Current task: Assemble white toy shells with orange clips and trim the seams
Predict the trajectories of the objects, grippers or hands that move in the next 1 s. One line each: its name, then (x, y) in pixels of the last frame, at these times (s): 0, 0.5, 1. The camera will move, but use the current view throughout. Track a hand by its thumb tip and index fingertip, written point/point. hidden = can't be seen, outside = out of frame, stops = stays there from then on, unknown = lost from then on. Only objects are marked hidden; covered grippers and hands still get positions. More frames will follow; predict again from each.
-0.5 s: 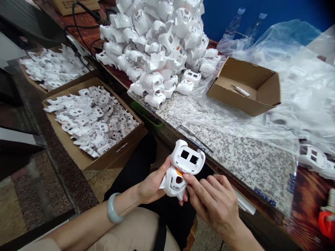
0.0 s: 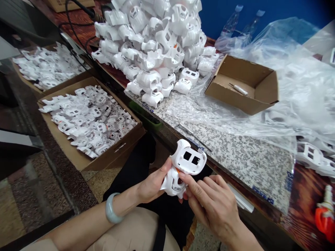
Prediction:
right hand: (190, 191)/(183, 171) (181, 193)/(180, 169) (191, 188)/(184, 167)

